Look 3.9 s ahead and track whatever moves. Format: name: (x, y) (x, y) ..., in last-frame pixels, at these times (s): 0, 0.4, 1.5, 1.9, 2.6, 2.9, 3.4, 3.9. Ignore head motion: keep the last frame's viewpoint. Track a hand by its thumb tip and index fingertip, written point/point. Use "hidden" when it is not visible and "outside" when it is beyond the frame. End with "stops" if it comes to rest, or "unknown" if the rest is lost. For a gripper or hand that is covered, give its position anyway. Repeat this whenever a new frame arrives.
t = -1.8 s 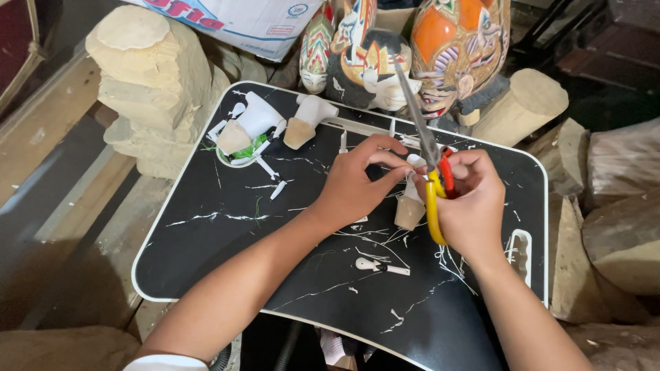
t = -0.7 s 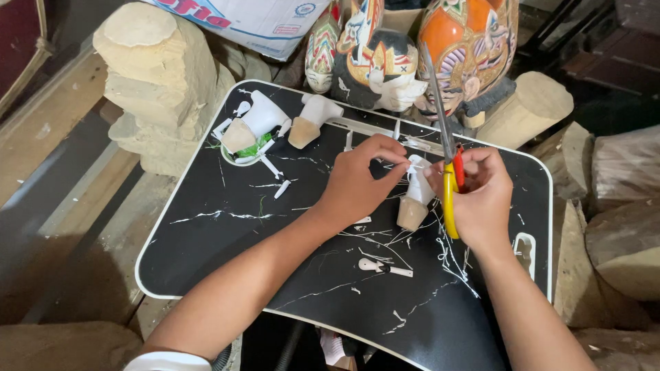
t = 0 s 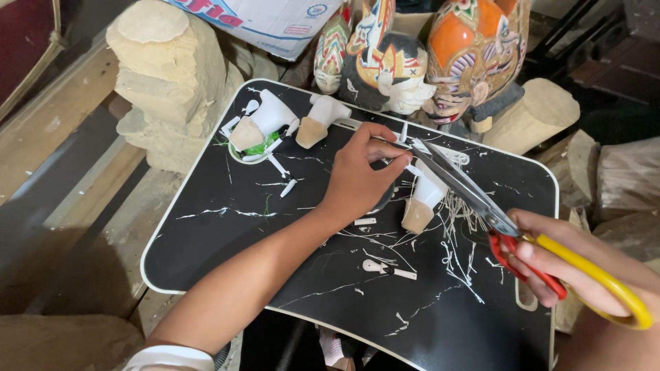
scissors with red and yellow handles: (502, 226) (495, 224) (491, 222) stops
left hand: (407, 158)/(392, 144) (407, 157)/(391, 143) (405, 155)/(388, 145) (405, 155)/(386, 148) (404, 154)/(387, 147) (405, 155)/(386, 148) (406, 155)/(389, 148) (408, 156)/(407, 152)
right hand: (507, 243)/(511, 260) (498, 242)/(515, 270) (490, 238)/(517, 264) (489, 239)/(521, 262) (484, 243)/(508, 258) (484, 243)/(509, 257) (479, 239)/(506, 256) (482, 241)/(503, 250)

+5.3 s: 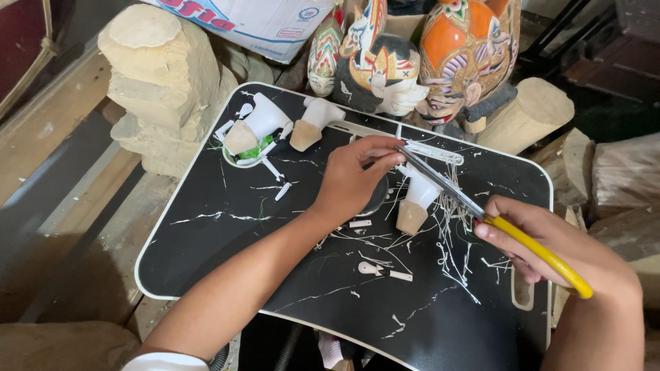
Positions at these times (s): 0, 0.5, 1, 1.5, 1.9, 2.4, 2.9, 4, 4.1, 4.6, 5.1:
scissors with red and yellow handles: (475, 210) (472, 208) (471, 208) (472, 209) (472, 210) (470, 208) (499, 165) (485, 187) stops
left hand: (401, 157)/(404, 147) (403, 159)/(408, 149) (403, 159)/(409, 151) (404, 162)/(410, 152) (403, 161)/(409, 153) (403, 161)/(410, 153) (382, 152)/(393, 145) (382, 163)/(393, 162) (384, 163)/(393, 165) (384, 163)/(394, 167) (376, 162)/(389, 153)
right hand: (471, 230)/(492, 240) (475, 228)/(495, 246) (475, 227)/(492, 241) (476, 226)/(495, 246) (480, 227)/(499, 248) (487, 230)/(498, 249) (486, 179)/(503, 203) (486, 214)/(517, 206) (482, 214)/(514, 203) (448, 194)/(471, 171) (427, 205)/(430, 168)

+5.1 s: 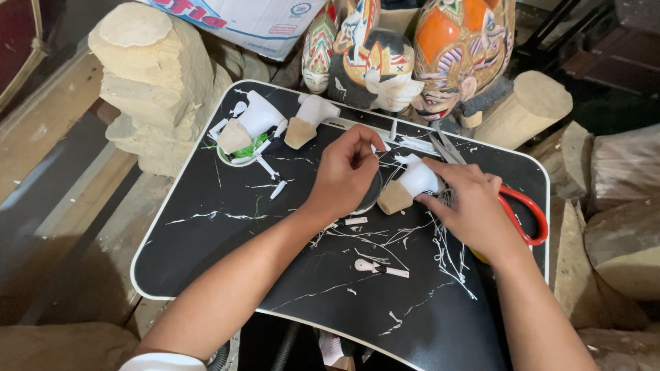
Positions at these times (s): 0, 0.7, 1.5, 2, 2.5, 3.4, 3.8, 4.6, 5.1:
white wooden puppet torso with tan base: (410, 183) (442, 164) (418, 184) (428, 188) (433, 193) (423, 207) (416, 210) (414, 209) (419, 216)
jointed white puppet arm with string: hidden hidden (409, 166) (395, 178) (396, 203) (390, 213) (383, 223) (380, 225) (382, 219)
left hand: (369, 159)/(382, 150) (385, 163)/(391, 160) (404, 166)/(408, 160) (396, 155)/(402, 156) (394, 155)/(397, 158) (397, 172)/(394, 177) (395, 171)/(388, 178) (397, 175)/(394, 179) (397, 170)/(395, 173)
right hand: (422, 202)/(425, 165) (464, 174)/(476, 154) (444, 193)/(451, 175) (453, 197)/(456, 177) (467, 193)/(468, 178) (449, 198)/(438, 186) (417, 192)/(417, 173) (399, 193)/(399, 177) (403, 187)/(402, 181)

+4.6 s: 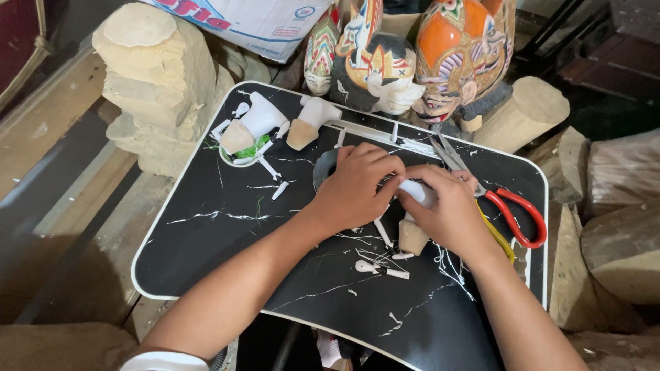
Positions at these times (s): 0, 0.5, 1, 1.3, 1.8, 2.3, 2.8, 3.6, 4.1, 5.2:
white wooden puppet torso with tan base: (416, 211) (419, 218) (418, 218) (421, 220) (424, 221) (424, 221) (422, 216) (407, 208) (400, 212) (402, 216)
jointed white puppet arm with string: (381, 227) (382, 221) (376, 221) (374, 222) (375, 222) (371, 219) (369, 217) (362, 217) (369, 225) (379, 230)
left hand: (398, 178)/(395, 182) (398, 172)/(396, 176) (402, 174)/(403, 176) (405, 175)/(406, 174) (412, 184)/(416, 166) (412, 178)/(413, 171) (404, 156)/(418, 164) (400, 158)/(403, 164) (406, 175)/(406, 162) (417, 194)/(416, 183)
right hand: (400, 196)/(400, 180) (404, 190)/(403, 184) (406, 187)/(406, 172) (407, 186)/(409, 179) (412, 183)/(413, 178) (413, 183)/(413, 179) (424, 180)/(423, 174) (434, 180)/(436, 176) (412, 189)/(416, 187) (416, 184)/(428, 174)

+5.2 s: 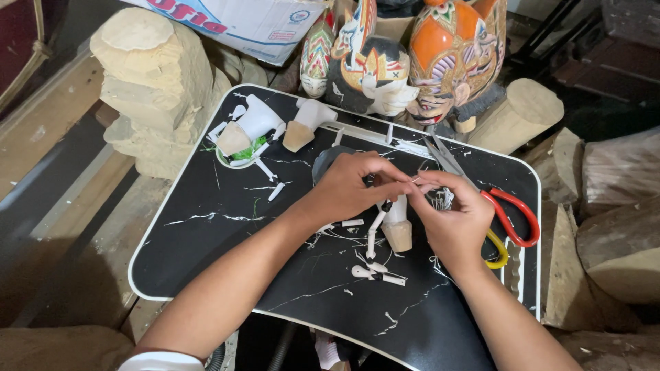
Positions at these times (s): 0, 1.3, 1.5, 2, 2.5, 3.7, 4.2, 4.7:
jointed white puppet arm with string: (373, 229) (385, 223) (382, 221) (383, 222) (385, 222) (378, 226) stops
left hand: (409, 193)/(409, 182) (406, 186)/(406, 179) stops
right hand: (409, 184)/(420, 173) (404, 188)/(408, 196) (401, 189)/(408, 185) (405, 184)/(402, 183) (410, 184)/(405, 183) (411, 186)/(410, 179) (408, 190)/(408, 184) (426, 178)/(421, 179)

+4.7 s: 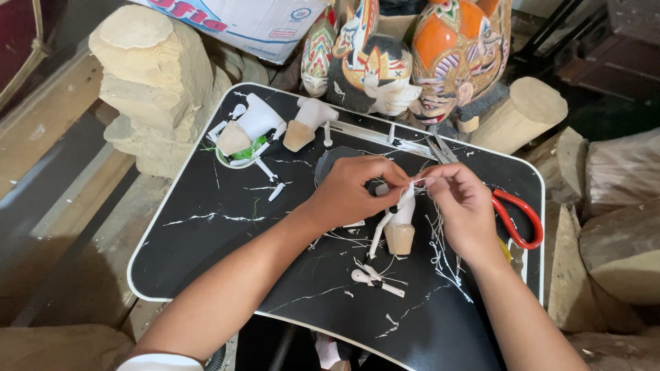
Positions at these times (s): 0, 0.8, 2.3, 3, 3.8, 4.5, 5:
jointed white puppet arm with string: (379, 228) (381, 227) (353, 220) (350, 212) (345, 212) (351, 214) (357, 216)
left hand: (405, 187)/(405, 184) (401, 192)/(402, 188) (398, 169)/(399, 169) (392, 167)/(390, 168) stops
right hand: (429, 179)/(424, 180) (449, 170)/(446, 172) (444, 177)/(446, 175) (440, 177)/(445, 175) (419, 202)/(423, 184) (424, 204)/(426, 211) (423, 195)/(430, 212)

